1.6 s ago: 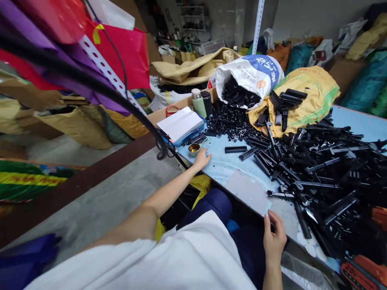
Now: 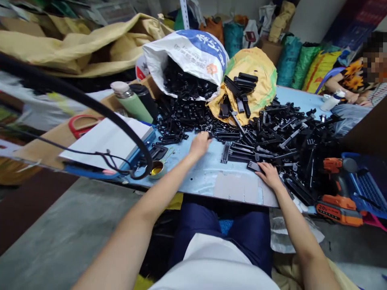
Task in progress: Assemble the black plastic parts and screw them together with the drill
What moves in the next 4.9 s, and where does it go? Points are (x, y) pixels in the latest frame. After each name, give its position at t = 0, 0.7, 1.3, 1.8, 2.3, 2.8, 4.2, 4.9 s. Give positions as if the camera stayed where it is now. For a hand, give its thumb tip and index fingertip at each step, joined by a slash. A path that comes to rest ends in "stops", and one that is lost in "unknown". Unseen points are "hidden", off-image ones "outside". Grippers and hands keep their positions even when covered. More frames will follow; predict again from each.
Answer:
black plastic channel with hinged fork: (256, 168) (245, 185) (242, 185) (239, 191) (228, 183) (226, 187) (235, 182) (235, 182)
small black plastic cap: (209, 135) (235, 180) (240, 178) hidden hidden hidden hidden hidden
black plastic lever arm: hidden (269, 165) (269, 165) (269, 166) (252, 196) (252, 195) (256, 185) (256, 185)
left hand: (210, 140)/(210, 139) (234, 182)/(233, 176) (236, 180)/(241, 172) (234, 189)/(242, 187) (237, 187)/(240, 183) (240, 199)/(240, 186) (235, 157)/(238, 154) (224, 174)/(223, 170)
right hand: (256, 170)/(256, 163) (242, 178)/(239, 169) (240, 188)/(237, 172) (271, 161)/(264, 162) (252, 200)/(255, 197) (252, 195)/(251, 193) (247, 125)/(246, 126) (251, 168)/(247, 166)

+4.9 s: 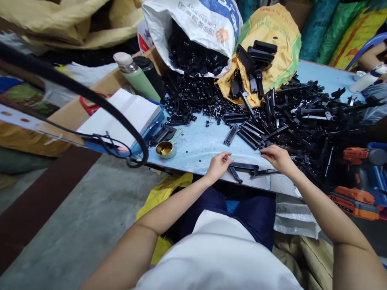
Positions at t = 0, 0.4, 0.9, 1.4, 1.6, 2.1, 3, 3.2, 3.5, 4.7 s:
black plastic channel with hinged fork: (243, 167) (243, 167) (245, 168) (243, 169) (244, 171) (246, 217) (235, 174) (248, 218) (249, 230) hidden
black plastic lever arm: (266, 172) (266, 172) (265, 174) (262, 175) (261, 177) (265, 230) (254, 183) (262, 228) (268, 242) hidden
left hand: (233, 159)/(232, 155) (232, 160)/(231, 156) (254, 181)/(252, 167) (250, 181)/(252, 167) (248, 175)/(242, 169) (245, 200)/(240, 209) (240, 170)/(228, 171) (235, 213)/(228, 201) (228, 243)/(244, 216) (257, 150)/(259, 141)
right hand: (261, 154)/(258, 153) (261, 165)/(259, 169) (258, 168)/(256, 171) (258, 179)/(257, 170) (259, 181)/(269, 178) (271, 204)/(264, 218) (249, 192)/(258, 179) (276, 223)/(268, 209) (226, 208)/(221, 200) (265, 128)/(266, 131)

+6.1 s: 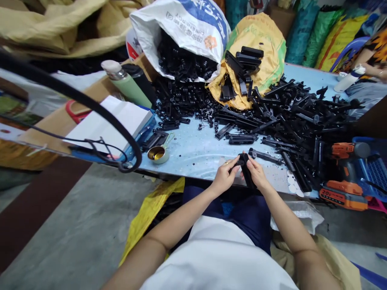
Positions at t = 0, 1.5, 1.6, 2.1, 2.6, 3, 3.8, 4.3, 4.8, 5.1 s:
black plastic channel with hinged fork: (246, 169) (230, 169) (230, 171) (227, 172) (229, 170) (238, 171) stops
black plastic lever arm: (265, 157) (251, 180) (252, 180) (251, 178) (252, 177) (258, 177) stops
left hand: (239, 165)/(242, 156) (241, 174)/(244, 166) (245, 180)/(244, 168) (242, 185)/(242, 171) (246, 186)/(244, 174) (199, 131)/(202, 130) (220, 162)/(223, 166) (219, 163)/(224, 168) (224, 167)/(228, 167) (224, 168)/(227, 167)
right hand: (245, 161)/(239, 152) (251, 184)/(254, 181) (249, 183)/(252, 180) (249, 183)/(251, 180) (251, 181)/(254, 179) (255, 161)/(254, 158) (245, 142)/(244, 142) (254, 166)/(253, 166) (254, 168)/(253, 169) (255, 169)/(253, 170)

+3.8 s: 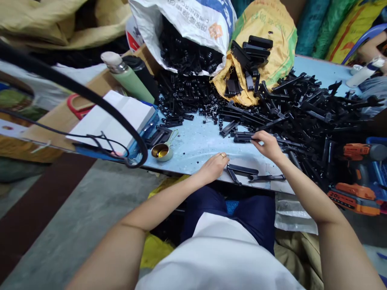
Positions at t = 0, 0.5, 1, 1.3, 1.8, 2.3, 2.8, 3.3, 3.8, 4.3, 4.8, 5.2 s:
black plastic channel with hinged fork: (242, 170) (243, 171) (243, 171) (244, 170) (245, 172) (266, 243) (244, 160) hidden hidden hidden hidden hidden
black plastic lever arm: (267, 178) (267, 178) (267, 178) (267, 178) (261, 177) (294, 251) (258, 164) hidden hidden hidden hidden hidden
black plastic channel with hinged fork: hidden hidden hidden hidden hidden hidden hidden (246, 137) (246, 164) (244, 172) (263, 175) (256, 176)
small black plastic cap: hidden hidden hidden hidden hidden hidden hidden hidden (234, 147) (242, 152) (236, 156) (251, 165)
left hand: (225, 161)/(227, 165) (224, 162)/(228, 167) (229, 167)/(233, 167) (228, 167)/(232, 166) (248, 182)/(250, 167) (254, 222)/(257, 223) (253, 167)/(254, 157) (191, 115)/(195, 116) (235, 149)/(236, 143) (243, 155)/(245, 147) (234, 158)/(236, 150) (248, 168)/(251, 160)
right hand: (251, 141)/(250, 141) (260, 166)/(259, 167) (260, 169)/(258, 169) (261, 169)/(259, 170) (258, 182)/(257, 173) (291, 225)/(272, 226) (258, 128)/(256, 122) (243, 141)/(245, 128) (247, 168)/(245, 160) (239, 185)/(230, 173) (261, 166)/(264, 156) (261, 164)/(252, 157)

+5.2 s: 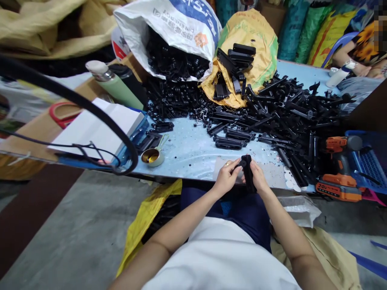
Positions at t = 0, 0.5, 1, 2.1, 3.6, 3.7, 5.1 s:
black plastic channel with hinged fork: (248, 173) (247, 168) (238, 173) (229, 168) (236, 167) stops
black plastic lever arm: hidden hidden hidden (256, 166) (255, 174) stops
left hand: (239, 166)/(242, 159) (239, 167)/(243, 157) (230, 169)/(234, 158) (238, 171)/(239, 166) (208, 131)/(212, 125) (200, 128)/(203, 124) (221, 166)/(228, 165)
right hand: (251, 161)/(243, 156) (245, 171)/(243, 155) (248, 141)/(244, 134) (258, 173)/(261, 169) (256, 176)/(257, 172) (257, 168)/(257, 165) (252, 166)/(250, 170)

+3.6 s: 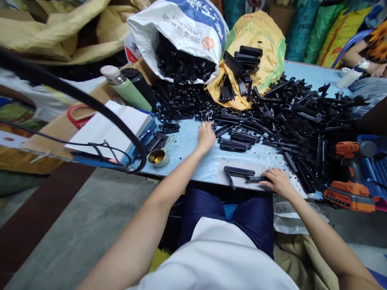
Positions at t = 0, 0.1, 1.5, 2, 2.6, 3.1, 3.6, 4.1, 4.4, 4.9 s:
black plastic channel with hinged fork: (239, 171) (239, 171) (240, 171) (238, 174) (235, 173) (233, 171) (233, 170) (242, 179) (237, 182) (237, 166)
black plastic lever arm: (259, 179) (258, 179) (258, 179) (265, 180) (267, 184) (267, 184) (267, 184) (259, 188) (255, 191) (256, 173)
left hand: (212, 133)/(216, 128) (204, 131)/(208, 127) (225, 170)/(231, 168) (252, 186)/(249, 173) (234, 182)/(229, 183) (233, 178)/(229, 181) (231, 179)/(227, 180) (247, 181)/(240, 176) (242, 175)/(235, 178) (241, 164)/(235, 165)
right hand: (259, 180)/(261, 176) (261, 173)/(261, 169) (256, 170)/(254, 174) (252, 179)/(249, 172) (227, 177)/(221, 167) (228, 172)/(222, 162) (227, 174)/(223, 165) (258, 188)/(268, 187) (255, 194)/(264, 190) (256, 174)/(261, 169)

